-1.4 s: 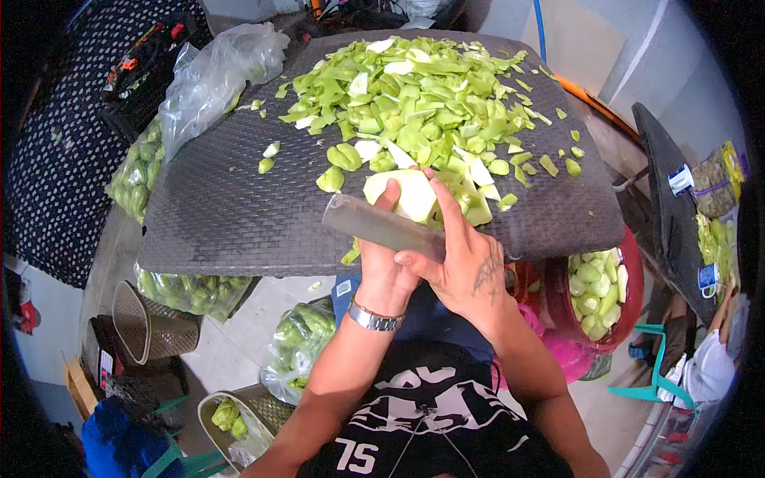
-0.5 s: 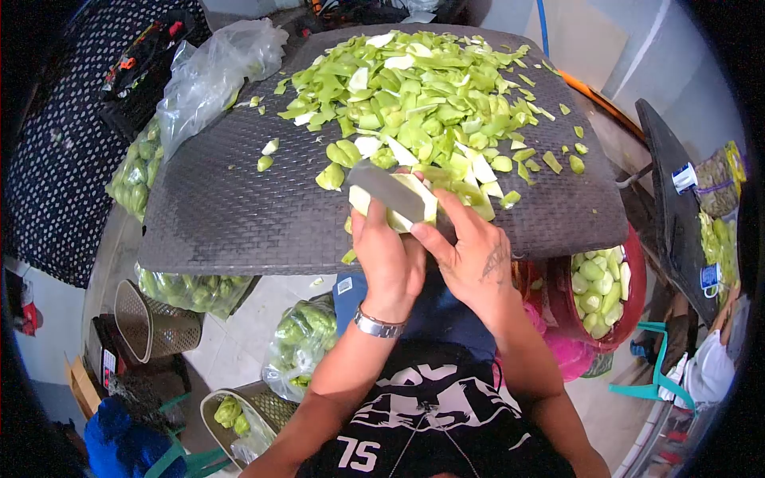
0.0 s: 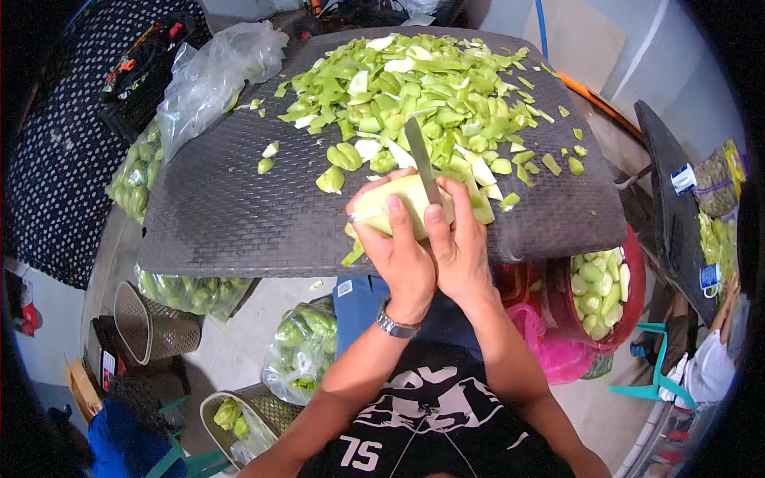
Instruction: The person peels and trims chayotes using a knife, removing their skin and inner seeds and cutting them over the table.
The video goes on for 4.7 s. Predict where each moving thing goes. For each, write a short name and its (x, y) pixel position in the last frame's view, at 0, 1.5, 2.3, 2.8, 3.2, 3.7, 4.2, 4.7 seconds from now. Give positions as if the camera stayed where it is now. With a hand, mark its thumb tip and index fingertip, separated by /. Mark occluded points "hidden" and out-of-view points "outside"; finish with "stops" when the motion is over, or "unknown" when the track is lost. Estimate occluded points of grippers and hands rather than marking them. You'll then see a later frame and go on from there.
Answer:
large knife with black handle: (427, 177) (421, 271) (422, 279) (417, 278) (416, 278) (436, 275) (447, 274) (445, 271)
peeled pale chayote half: (397, 206) (367, 206) (374, 205) (377, 220) (376, 234) (352, 209) (383, 210) (387, 209)
left hand: (392, 195)/(380, 184) (325, 183)/(372, 175) (326, 174)/(378, 172) (323, 207)/(376, 190) (326, 239)/(376, 202) (298, 190)/(351, 173) (351, 179)/(394, 169) (353, 182)/(390, 167)
right hand: (430, 204)/(435, 188) (441, 301)/(441, 265) (439, 306)/(434, 267) (432, 306)/(431, 265) (430, 305)/(428, 265) (460, 306)/(445, 289) (457, 303)/(455, 304) (454, 301)/(455, 307)

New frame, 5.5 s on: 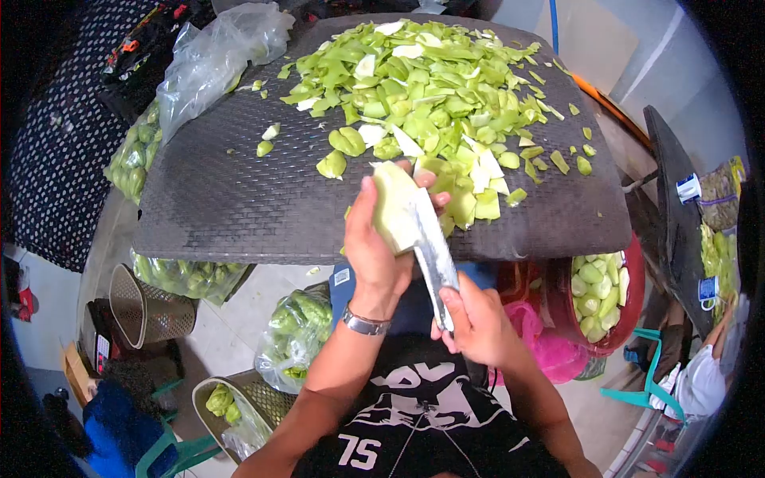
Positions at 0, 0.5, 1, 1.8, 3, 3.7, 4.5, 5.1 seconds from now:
large knife with black handle: (439, 268) (439, 264) (431, 235) (424, 233) (467, 209) (414, 260) (414, 257) (426, 250)
peeled pale chayote half: (396, 207) (394, 185) (379, 153) (384, 156) (377, 184) (379, 193) (388, 202) (387, 213)
left hand: (365, 177)/(411, 164) (394, 164)/(402, 152) (387, 138)/(387, 129) (350, 128)/(383, 128) (355, 153)/(387, 144) (336, 161)/(374, 154) (342, 167)/(384, 168) (346, 186)/(378, 182)
right hand: (442, 293)/(440, 295) (444, 277)/(430, 281) (437, 229)/(425, 241) (432, 236)/(419, 255) (447, 225)/(468, 241) (409, 282)/(450, 279) (416, 272)/(454, 277) (426, 265)/(466, 273)

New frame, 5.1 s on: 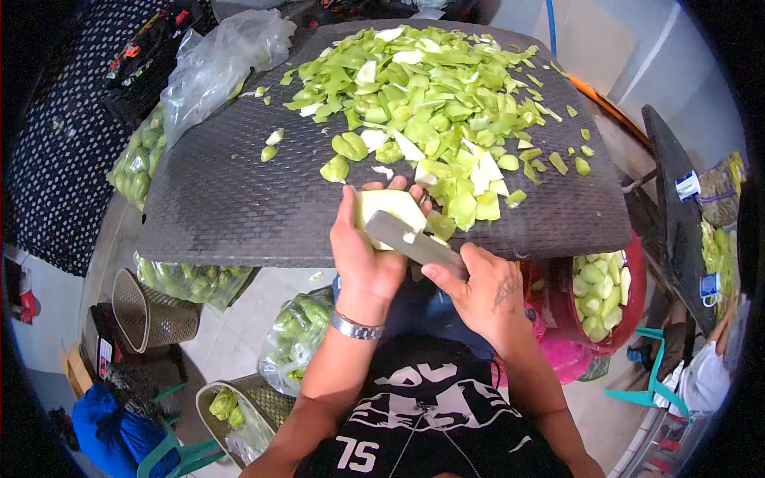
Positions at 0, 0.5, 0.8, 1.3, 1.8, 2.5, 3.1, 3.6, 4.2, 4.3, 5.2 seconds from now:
large knife with black handle: (428, 251) (449, 210) (441, 211) (445, 145) (424, 133) (449, 167) (489, 149) (530, 159) (367, 169) (319, 108) (300, 65)
peeled pale chayote half: (390, 215) (404, 222) (391, 217) (374, 212) (399, 238) (380, 259) (406, 308) hidden hidden hidden hidden
left hand: (350, 189)/(380, 185) (389, 212)/(393, 184) (392, 224)/(387, 183) (349, 192)/(371, 178) (371, 213)/(397, 198) (369, 227)/(393, 232) (413, 309)/(409, 287) (551, 292)/(561, 282) (378, 214)/(374, 210) (340, 179)/(334, 183) (314, 109)/(303, 116)
right hand: (429, 265)/(468, 273) (416, 253)/(454, 248) (407, 251)/(423, 246) (449, 175)/(459, 162) (441, 167)/(451, 156) (460, 196)/(473, 190) (479, 186)/(498, 187) (519, 197)/(536, 212) (473, 248)/(489, 251) (445, 310)/(461, 309) (447, 335)/(444, 321)

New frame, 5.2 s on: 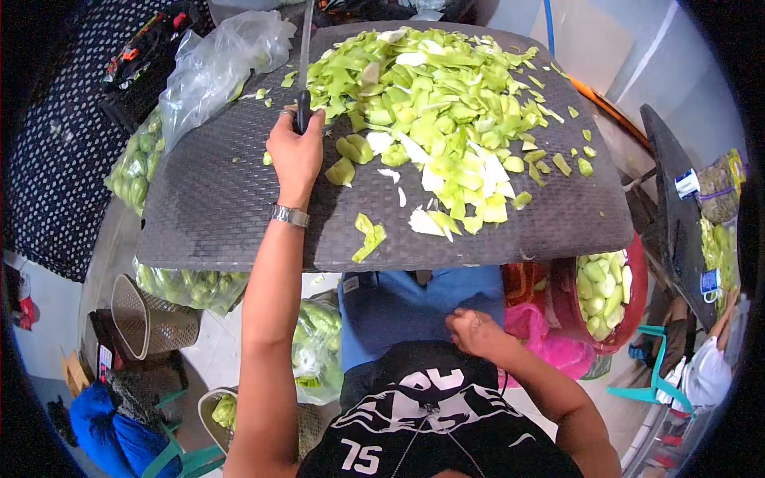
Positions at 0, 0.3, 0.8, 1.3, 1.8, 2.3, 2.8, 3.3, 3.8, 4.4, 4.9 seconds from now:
large knife with black handle: (305, 66) (307, 63) (308, 70) (314, 72) (313, 72) (315, 70) (317, 70) (316, 68) (323, 74) (331, 66) (312, 66)
pile of chayote peels: (429, 102) (429, 102) (429, 102) (429, 102) (429, 102) (429, 102) (429, 102) (429, 102) (427, 103) (433, 85) (430, 84)
right hand: (453, 337)/(450, 324) (455, 332)/(453, 322) (510, 227)/(517, 215) (527, 256)/(528, 247) (475, 242)/(472, 213) (485, 261)/(485, 250) (434, 240)/(440, 222) (374, 258)/(361, 238) (455, 235)/(502, 174) (346, 121)/(362, 80) (576, 147)/(591, 136)

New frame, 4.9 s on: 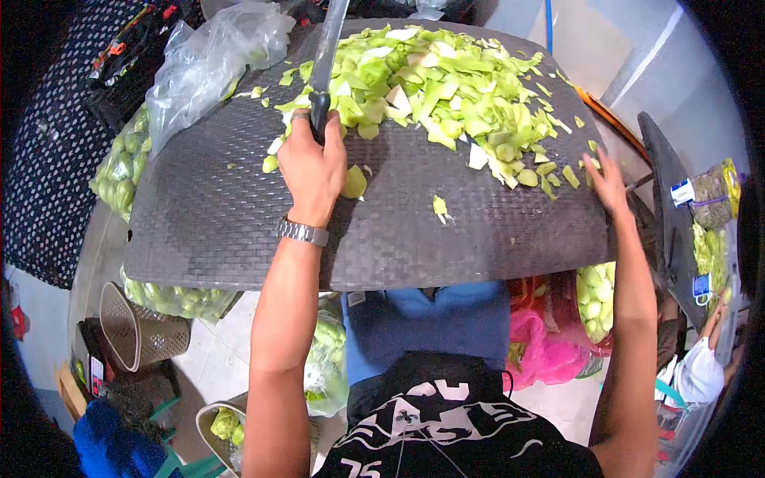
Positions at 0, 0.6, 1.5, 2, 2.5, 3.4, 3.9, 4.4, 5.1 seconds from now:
large knife with black handle: (325, 65) (331, 61) (317, 66) (301, 68) (307, 61) (319, 47) (528, 145) (563, 191) (567, 195)
pile of chayote peels: (436, 87) (418, 70) (387, 71) (395, 69) stops
left hand: (333, 114)/(315, 118) (336, 115)/(318, 117) (333, 110)/(316, 116) (320, 108)/(302, 114) (323, 107)/(306, 112) (329, 112)/(312, 120) (448, 324)/(442, 276) (332, 372)/(329, 375) (321, 382)/(312, 376)
right hand: (584, 159)/(597, 148) (359, 111)/(406, 76) (433, 263)/(420, 211) (356, 104)/(356, 89) (519, 286)/(511, 266) (428, 61)/(434, 51) (505, 169)/(488, 188) (552, 207)/(543, 227) (551, 212)/(543, 230)

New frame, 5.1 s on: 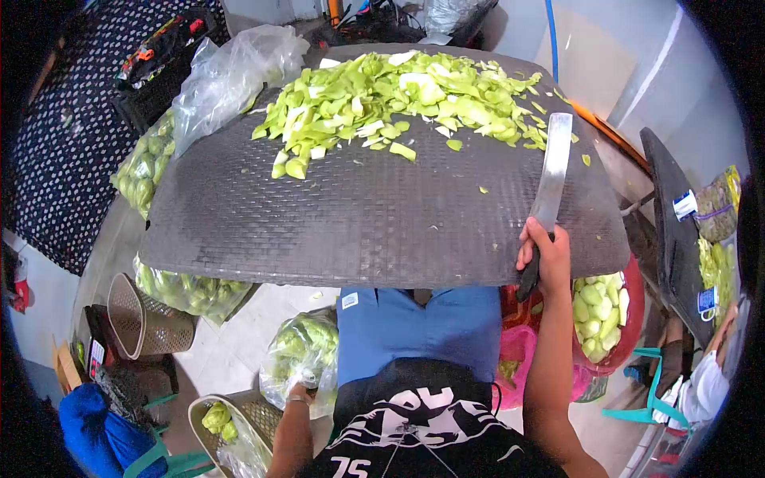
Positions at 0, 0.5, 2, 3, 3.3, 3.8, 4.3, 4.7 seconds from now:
large knife with black handle: (547, 201) (549, 201) (549, 204) (406, 288) (399, 243) (476, 154) (426, 199) (412, 276)
green unpeeled chayote: hidden hidden (323, 328) (418, 257) (422, 283) (397, 239) (419, 255) (423, 250)
left hand: (316, 388)/(308, 382) (319, 381)/(307, 383) (289, 301)/(341, 286) (440, 301)/(414, 242) (441, 295)/(427, 248) (377, 223)/(403, 220) (393, 222)/(431, 239) (388, 219)/(434, 233)
right hand: (531, 217)/(525, 236) (531, 219)/(525, 237) (530, 219)/(526, 234) (429, 321)/(450, 232) (441, 275)/(448, 239) (477, 147)/(486, 171) (430, 254)/(453, 201) (433, 302)/(460, 212)

